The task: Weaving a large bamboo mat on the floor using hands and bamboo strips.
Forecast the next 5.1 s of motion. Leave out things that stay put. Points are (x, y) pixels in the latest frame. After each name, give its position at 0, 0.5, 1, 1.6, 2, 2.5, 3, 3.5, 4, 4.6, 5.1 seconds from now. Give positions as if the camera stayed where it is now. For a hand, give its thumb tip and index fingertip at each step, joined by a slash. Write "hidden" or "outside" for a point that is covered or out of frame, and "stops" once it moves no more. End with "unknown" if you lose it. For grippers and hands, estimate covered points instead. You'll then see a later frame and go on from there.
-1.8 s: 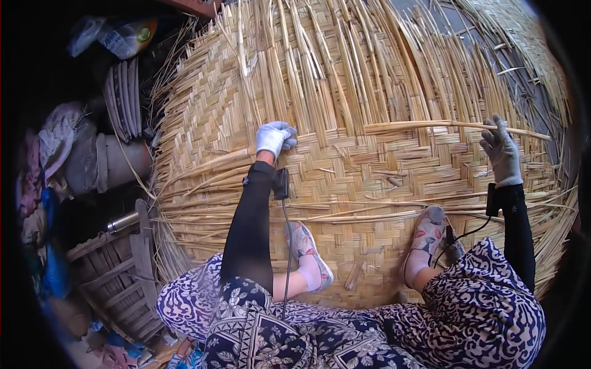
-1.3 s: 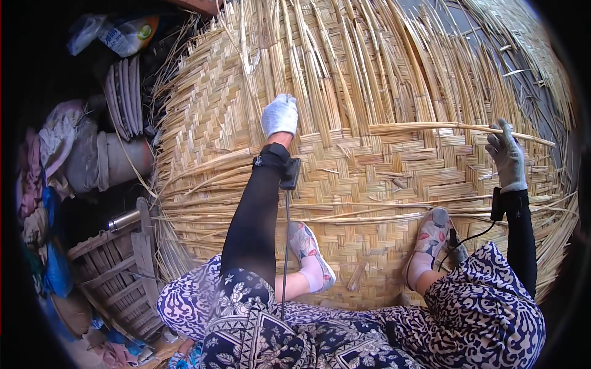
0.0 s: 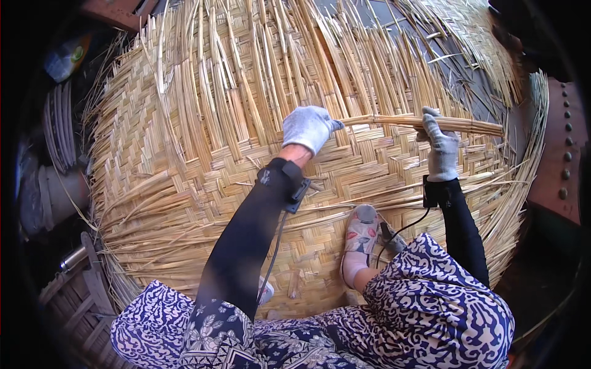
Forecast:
short flat bamboo strip: (417, 121) (286, 36) (284, 45) (285, 55) (282, 39) (385, 26) (384, 96) (384, 109) (385, 116) (385, 116) (391, 114)
left hand: (342, 127)/(326, 127) (301, 99)/(292, 109) (299, 87)/(304, 102) (298, 86)/(307, 102) (298, 84)/(308, 96) (321, 98)/(331, 97) (314, 119)/(312, 112) (315, 125)/(313, 115) (302, 122)/(305, 105) (285, 114)/(282, 106) (367, 119)/(367, 114)
right hand: (427, 117)/(423, 110) (358, 95)/(373, 89) (374, 104)/(373, 101) (371, 95)/(371, 90) (367, 73)/(354, 72) (386, 40)/(357, 35) (392, 89)/(385, 74) (387, 100)/(387, 101) (393, 115)/(398, 108) (377, 185)/(378, 182) (445, 134)/(438, 133)

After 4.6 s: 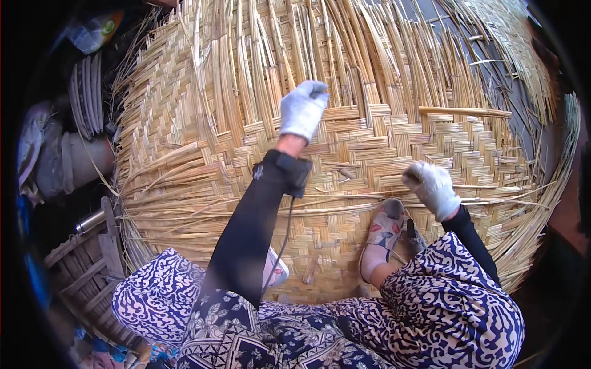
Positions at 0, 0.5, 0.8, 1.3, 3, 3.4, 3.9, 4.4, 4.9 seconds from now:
short flat bamboo strip: (423, 111) (429, 109) (454, 116) (427, 74) (479, 108) (478, 99) (458, 111) hidden hidden
left hand: (324, 96)/(321, 88) (406, 111)/(406, 106) (454, 119)/(444, 104) (441, 89)/(427, 102) (495, 116)/(486, 104) (485, 101)/(482, 94) (421, 134)/(420, 117) (441, 115)/(436, 107) (433, 22)/(435, 20)
right hand: (408, 179)/(410, 177) (480, 139)/(473, 136) (500, 112)/(488, 106) (443, 81)/(445, 79) (470, 96)/(470, 84) (491, 113)/(487, 106) (472, 97)/(479, 101) (469, 106)/(474, 99) (500, 122)/(515, 107)

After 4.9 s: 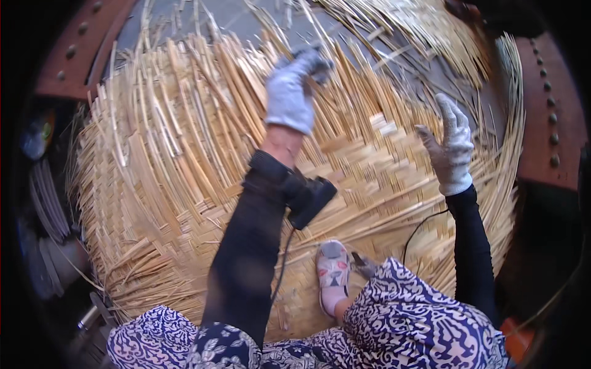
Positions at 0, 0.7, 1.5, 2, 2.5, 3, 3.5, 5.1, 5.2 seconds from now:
small metal cutting tool: (364, 266) (356, 282) (395, 248) (343, 97) (341, 53) (349, 52) (392, 61) hidden hidden
long bamboo strip: hidden (222, 26) (274, 1) (287, 9) (284, 13) (280, 17) (333, 5) (275, 91) (277, 92)
left hand: (309, 54)/(313, 50) (306, 59)/(307, 55) (314, 51)/(315, 45) (310, 33)/(319, 31) (307, 71)/(319, 70) (313, 72)/(324, 78) (356, 30)/(356, 28) (267, 180)/(277, 186) (270, 179)/(279, 189)
right hand: (420, 126)/(433, 103) (350, 286)/(358, 271) (369, 254)/(359, 256) (369, 110)/(362, 89) (356, 59)/(359, 57) (357, 64)/(359, 56) (387, 74)/(385, 60) (285, 168)/(284, 161) (286, 168)/(284, 161)

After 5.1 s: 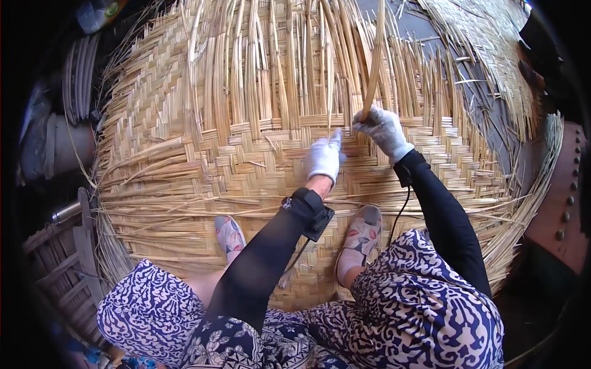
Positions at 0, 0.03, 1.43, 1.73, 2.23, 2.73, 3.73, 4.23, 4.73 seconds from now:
long bamboo strip: (377, 57) (379, 59) (353, 58) (393, 64) (352, 59) (350, 58) hidden hidden hidden
left hand: (336, 127)/(339, 139) (339, 128)/(338, 142) (329, 89)/(331, 88) (352, 90)/(343, 95) (341, 87)/(339, 92) (333, 84)/(339, 96) (278, 130)/(270, 117) (246, 113)/(244, 108) (268, 113)/(250, 108)
right hand: (357, 124)/(358, 118) (357, 124)/(358, 118) (346, 123)/(351, 116) (362, 128)/(364, 122) (351, 125)/(351, 115) (352, 105)/(358, 97) (318, 141)/(327, 121) (327, 113)/(331, 111) (326, 114)/(331, 113)

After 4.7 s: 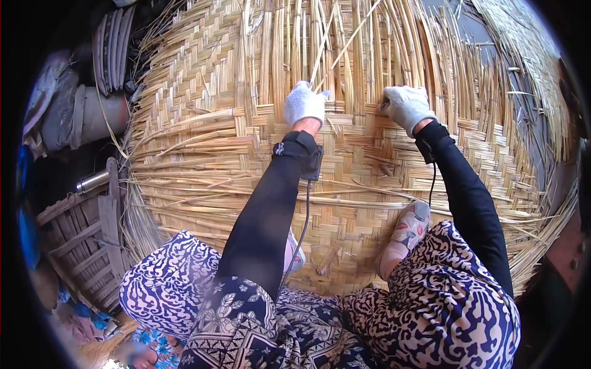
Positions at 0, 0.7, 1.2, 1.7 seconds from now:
left hand: (326, 94)/(306, 87) (270, 124)/(264, 100) (347, 124)/(347, 112) (348, 161)/(349, 139)
right hand: (385, 103)/(389, 103) (373, 120)/(373, 110) (391, 174)/(399, 147) (458, 252)/(459, 248)

